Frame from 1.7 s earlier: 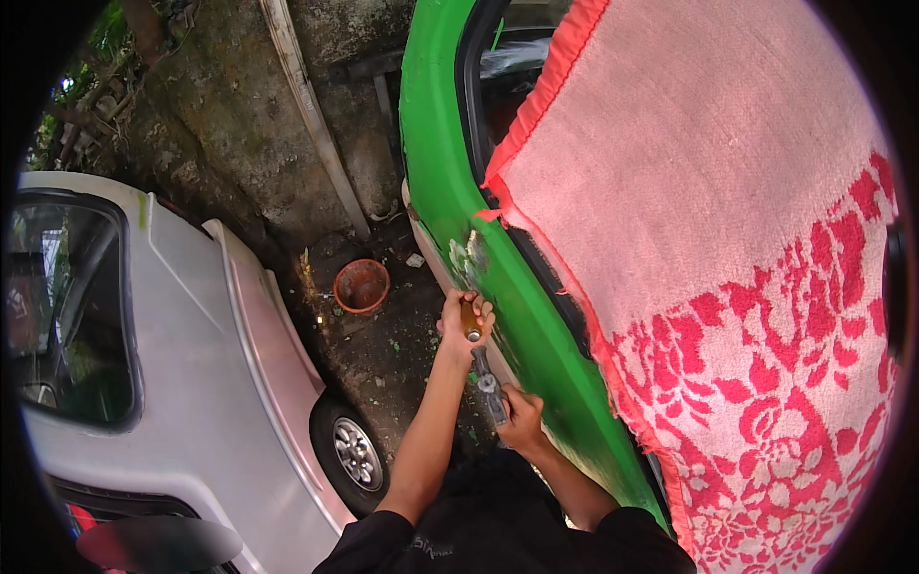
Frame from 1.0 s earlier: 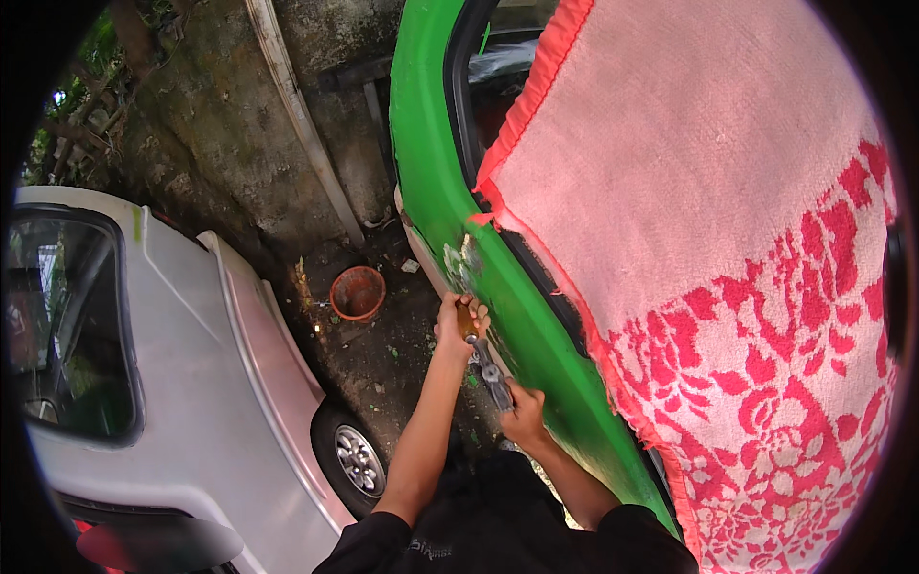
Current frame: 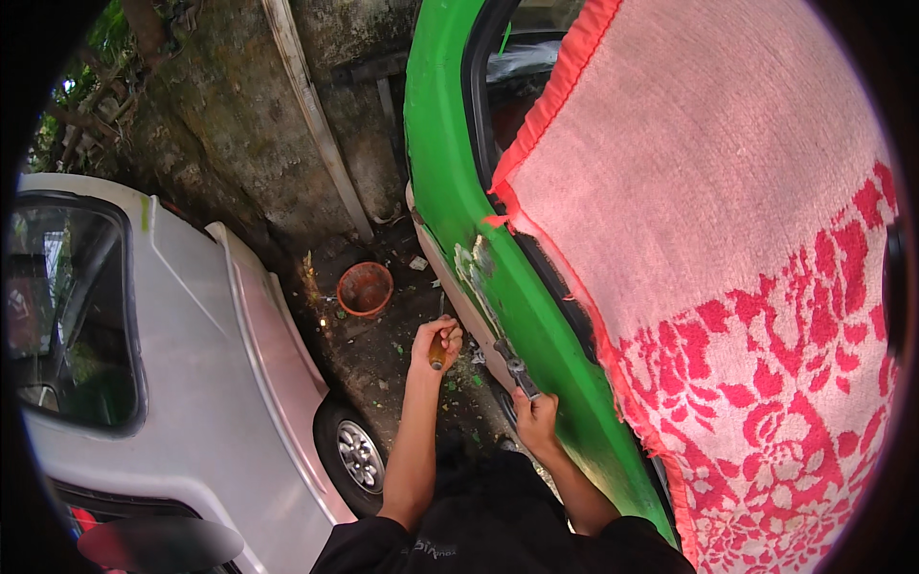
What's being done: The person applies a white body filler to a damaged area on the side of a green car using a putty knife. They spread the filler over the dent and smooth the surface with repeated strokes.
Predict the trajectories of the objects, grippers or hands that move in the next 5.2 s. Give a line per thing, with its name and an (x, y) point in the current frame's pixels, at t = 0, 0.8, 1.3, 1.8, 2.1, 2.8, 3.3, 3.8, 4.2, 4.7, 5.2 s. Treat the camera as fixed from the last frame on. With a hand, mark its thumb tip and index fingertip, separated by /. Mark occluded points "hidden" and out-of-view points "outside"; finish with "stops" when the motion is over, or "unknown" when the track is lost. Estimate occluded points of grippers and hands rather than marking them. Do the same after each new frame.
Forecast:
amber-handled screwdriver: (438, 340) (454, 334) (451, 330) (458, 331) (452, 316) (473, 343) (469, 337) (470, 341) (469, 350) (470, 347) (466, 343)
metal hammer: (518, 373) (511, 375) (509, 374) (512, 376) (513, 378) (490, 405) (478, 405) (473, 407) (481, 416) (474, 424) (475, 426)
left hand: (453, 315)/(444, 319) (471, 315)/(463, 314) (469, 310)/(460, 309) (474, 313)/(465, 310) (468, 298)/(459, 296) (485, 321)/(477, 317) (482, 318)/(475, 314) (482, 325)/(479, 329) (478, 335)/(477, 340) stops
right hand: (514, 389)/(515, 399) (507, 392)/(509, 406) (505, 391)/(505, 410) (507, 392)/(505, 411) (508, 395)/(506, 415) (491, 413)/(499, 419) (482, 416)/(498, 416) (475, 413)/(488, 412) (482, 424)/(493, 420) (478, 421)/(490, 414) (474, 416)/(486, 411)

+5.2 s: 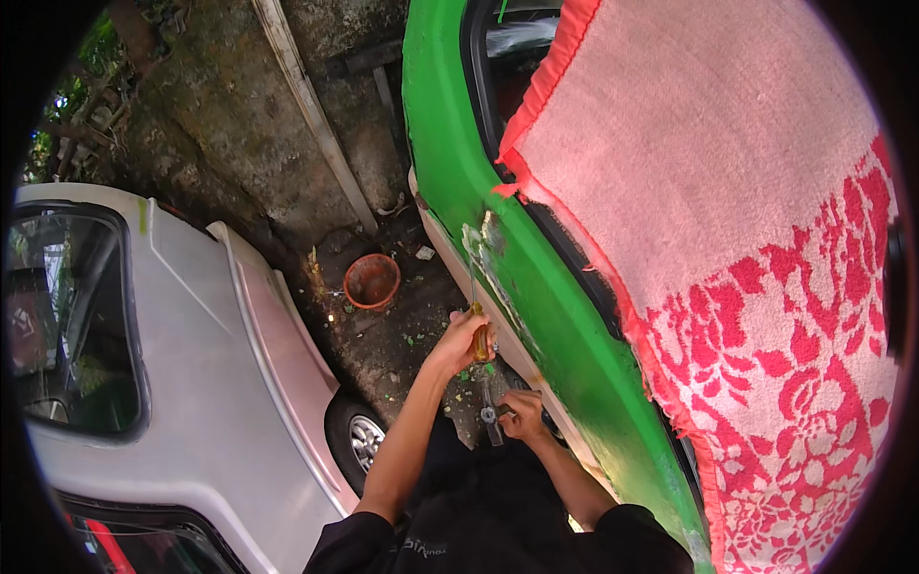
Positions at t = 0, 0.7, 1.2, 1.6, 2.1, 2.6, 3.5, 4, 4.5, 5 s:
amber-handled screwdriver: (478, 329) (484, 335) (483, 330) (478, 333) (477, 331) (475, 338) (479, 310) (479, 301) (477, 299) (473, 309)
metal hammer: (491, 415) (505, 406) (497, 412) (500, 407) (491, 415) (504, 399) (501, 382) (495, 382) (513, 370) (509, 374)
left hand: (488, 315)/(486, 320) (493, 323)/(491, 327) (490, 317)/(490, 321) (487, 322)/(486, 326) (485, 318)/(484, 325) (485, 324)/(479, 333) (483, 287)/(483, 302) (482, 280)/(479, 296) (483, 280)/(480, 292) (483, 286)/(479, 300)
right hand: (490, 404)/(501, 399) (503, 410)/(509, 405) (499, 412)/(508, 404) (500, 410)/(508, 405) (491, 411)/(503, 402) (500, 404)/(506, 402) (503, 397)/(510, 394) (497, 383)/(502, 377) (506, 374)/(508, 374) (506, 386)/(508, 384)

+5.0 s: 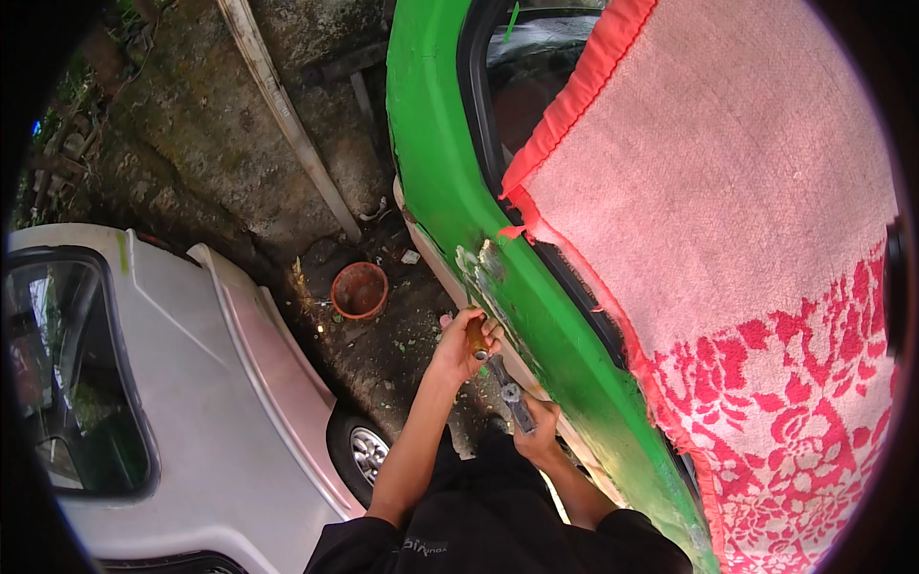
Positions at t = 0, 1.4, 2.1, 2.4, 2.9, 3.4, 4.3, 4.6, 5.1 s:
amber-handled screwdriver: (474, 331) (483, 323) (487, 319) (488, 315) (489, 314) (487, 314) (432, 322) (456, 328) (473, 316)
metal hammer: (513, 395) (513, 387) (513, 369) (510, 366) (516, 364) (518, 362) (521, 368) (523, 373) (509, 390)
left hand: (482, 308)/(479, 322) (486, 302)/(485, 315) (489, 299)/(490, 310) (489, 297)/(491, 307) (489, 295)/(492, 304) (488, 295)/(491, 305) (442, 302)/(438, 315) (464, 305)/(460, 319) (477, 295)/(475, 308)
right hand: (511, 406)/(512, 404) (518, 399)/(517, 396) (518, 392)/(515, 381) (516, 390)/(512, 382) (518, 382)/(518, 392) (517, 382)/(516, 394) (522, 383)/(518, 406) (519, 391)/(518, 408) (506, 396)/(508, 395)

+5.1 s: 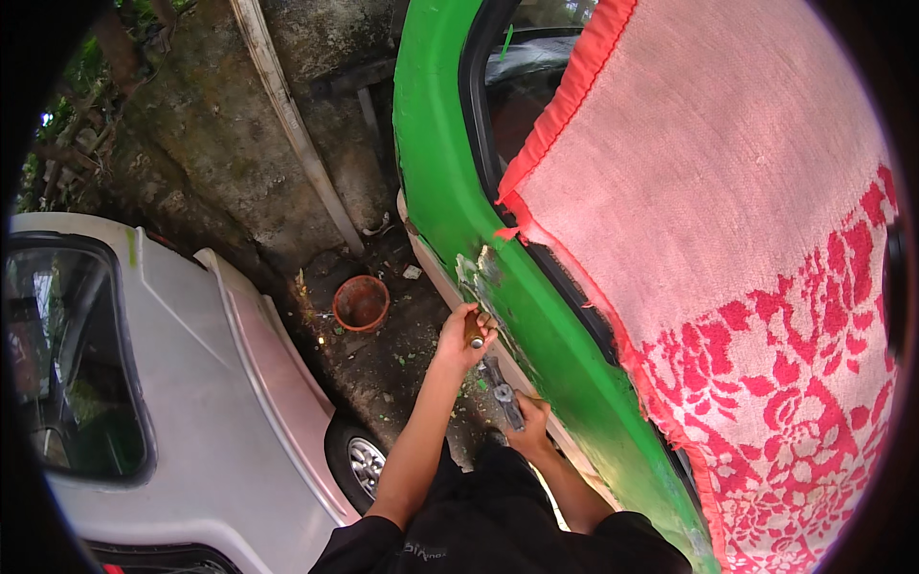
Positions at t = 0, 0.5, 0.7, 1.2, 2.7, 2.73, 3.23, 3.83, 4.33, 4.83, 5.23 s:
amber-handled screwdriver: (471, 323) (484, 322) (485, 322) (489, 320) (481, 345) (481, 343) (476, 339) (479, 335) (481, 335) (431, 336) (460, 338)
metal hammer: (505, 395) (501, 379) (503, 372) (510, 375) (497, 407) (494, 405) (504, 396) (498, 388) (517, 386) (526, 393) (522, 402)
left hand: (475, 303)/(473, 315) (482, 301)/(486, 308) (484, 302)/(489, 309) (486, 302)/(490, 308) (483, 324)/(484, 331) (483, 323)/(484, 330) (480, 319)/(480, 329) (481, 315)/(481, 324) (483, 312)/(482, 323) (446, 321)/(439, 329) (469, 316)/(464, 328)
right hand: (503, 400)/(504, 400) (508, 391)/(506, 389) (513, 393)/(508, 387) (513, 394)/(509, 389) (504, 414)/(507, 415) (502, 412)/(505, 414) (507, 405)/(504, 401) (503, 398)/(501, 397) (511, 402)/(511, 393) (524, 406)/(526, 416) (518, 419)/(519, 417)

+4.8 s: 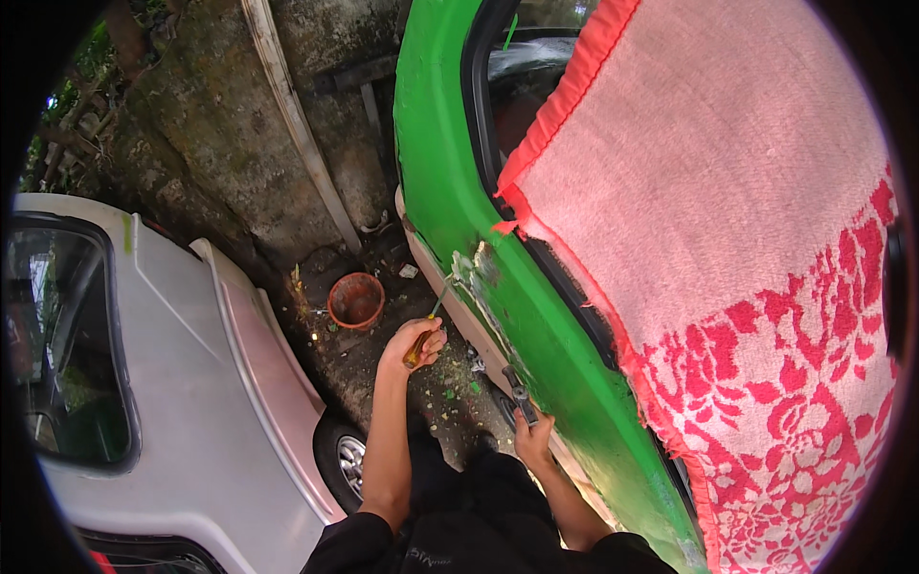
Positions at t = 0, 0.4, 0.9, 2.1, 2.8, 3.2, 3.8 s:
amber-handled screwdriver: (424, 334) (454, 337) (449, 333) (459, 302) (429, 293) (431, 280) (453, 268)
metal hammer: (520, 396) (515, 405) (523, 389) (516, 359) (520, 352) (514, 337) (473, 288)
left hand: (440, 319)/(432, 328) (464, 316)/(458, 327) (458, 308)/(454, 321) (443, 286)/(462, 289) (453, 290)/(445, 294) (453, 279)/(440, 284) (475, 262)/(457, 277)
right hand: (517, 409)/(519, 419) (511, 423)/(511, 421) (518, 409)/(520, 420) (512, 377)/(505, 384) (520, 371)/(509, 381) (515, 357)/(506, 366) (480, 316)/(481, 322)

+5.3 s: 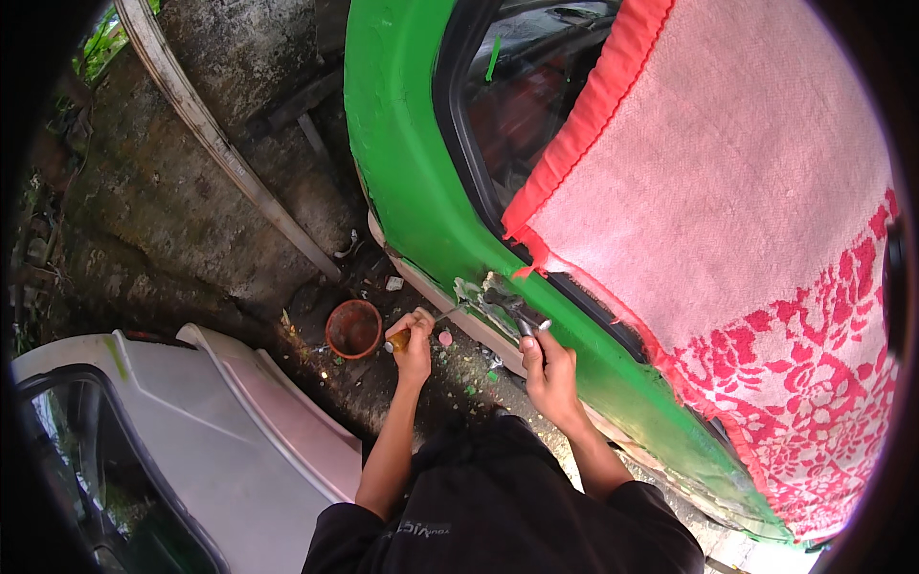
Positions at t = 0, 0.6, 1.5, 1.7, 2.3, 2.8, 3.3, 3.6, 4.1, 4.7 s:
amber-handled screwdriver: (412, 331) (450, 309) (432, 326) (427, 316) (437, 305) (455, 296) (490, 312) (493, 312) (494, 317) (449, 354)
metal hammer: (520, 314) (509, 326) (533, 333) (517, 334) (482, 322) (488, 310) (544, 341) (540, 340) (543, 351) (551, 359)
left hand: (425, 321)/(416, 337) (467, 297)/(455, 318) (449, 310)/(438, 327) (444, 302)/(435, 320) (453, 291)/(443, 311) (469, 291)/(458, 301) (505, 307)/(492, 312) (500, 306)/(491, 313) (507, 313)/(498, 316) (470, 347)/(452, 353)
right hand: (527, 340)/(527, 349) (520, 354)/(525, 362) (540, 361)/(543, 370) (527, 362)/(531, 368) (501, 351)/(510, 361) (505, 339)/(512, 342) (543, 367)/(544, 378) (539, 369)/(540, 375) (536, 371)/(536, 373) (552, 379)/(546, 394)

